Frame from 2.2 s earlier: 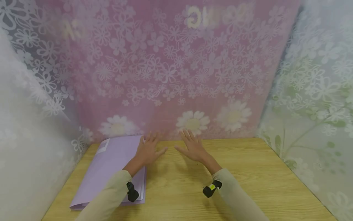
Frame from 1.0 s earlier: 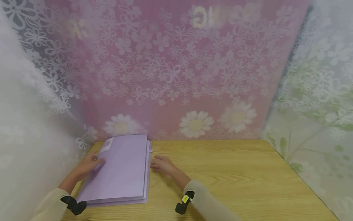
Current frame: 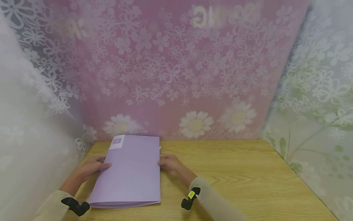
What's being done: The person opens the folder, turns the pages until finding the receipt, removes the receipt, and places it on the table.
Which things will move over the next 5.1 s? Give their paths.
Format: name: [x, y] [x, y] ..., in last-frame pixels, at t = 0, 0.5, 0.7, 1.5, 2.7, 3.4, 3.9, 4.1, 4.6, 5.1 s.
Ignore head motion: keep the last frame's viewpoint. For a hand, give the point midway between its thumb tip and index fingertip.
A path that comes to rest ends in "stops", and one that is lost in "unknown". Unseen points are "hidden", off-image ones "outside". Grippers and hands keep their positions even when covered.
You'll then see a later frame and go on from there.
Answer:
purple folder: [131, 168] [157, 164] [164, 163] [182, 164] [182, 165] [182, 165] [182, 164] [182, 163] [178, 164] [173, 164]
left hand: [114, 161] [138, 157] [145, 157] [163, 158] [182, 172] [189, 183] [194, 181] [195, 177] [190, 159] [167, 148]
right hand: [161, 160] [185, 154] [192, 153] [208, 155] [210, 161] stops

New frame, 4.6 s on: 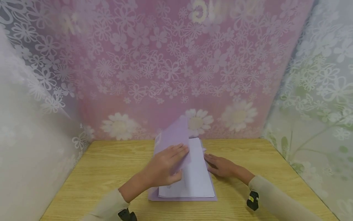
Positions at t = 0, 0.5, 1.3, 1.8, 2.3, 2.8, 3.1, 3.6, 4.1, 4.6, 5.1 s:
purple folder: [176, 165] [171, 165] [158, 166] [153, 167] stops
left hand: [188, 160] [165, 149] [112, 151] [104, 168] [116, 172] [118, 173] [121, 171] [134, 164] [155, 157] [170, 167] unknown
right hand: [209, 161] [209, 161] [210, 161] [210, 161] [210, 161] [210, 160] [210, 160] [210, 160] [207, 153] [203, 147] [202, 146]

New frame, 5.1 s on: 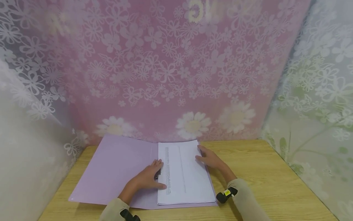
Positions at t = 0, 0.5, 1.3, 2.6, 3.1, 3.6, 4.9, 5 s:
white printed page: [183, 171] [182, 170] [182, 169] [183, 168] [181, 168] [179, 167] [168, 169] [166, 169]
right hand: [201, 150] [201, 148] [201, 145] [196, 156] [189, 159] [184, 161] [173, 167] [172, 168]

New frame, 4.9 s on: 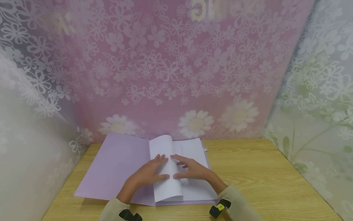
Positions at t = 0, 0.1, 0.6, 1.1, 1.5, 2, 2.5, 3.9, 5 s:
white printed page: [170, 167] [168, 167] [153, 167] [145, 168] stops
right hand: [176, 165] [175, 166] [171, 173] [169, 177] [174, 168] [195, 147] [202, 148] [203, 147] [197, 159]

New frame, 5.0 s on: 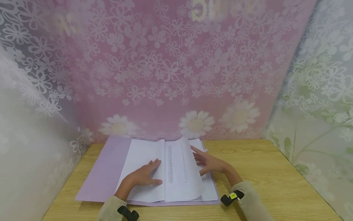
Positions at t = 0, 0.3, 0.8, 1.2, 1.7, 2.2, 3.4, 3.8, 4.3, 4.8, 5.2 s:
white printed page: [185, 167] [184, 167] [179, 165] [175, 165] [172, 166] [167, 167] [147, 168] [144, 170] stops
right hand: [197, 159] [193, 161] [186, 163] [183, 165] [180, 167] [176, 167] [170, 174] [172, 170] [184, 157] [198, 149] [202, 149]

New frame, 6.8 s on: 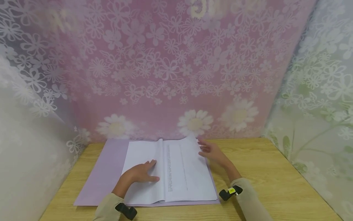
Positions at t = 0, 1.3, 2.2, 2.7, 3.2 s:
white printed page: [185, 168] [185, 166] [182, 166] [178, 164] [175, 164]
right hand: [202, 145] [202, 153] [191, 157] [185, 160] [182, 162]

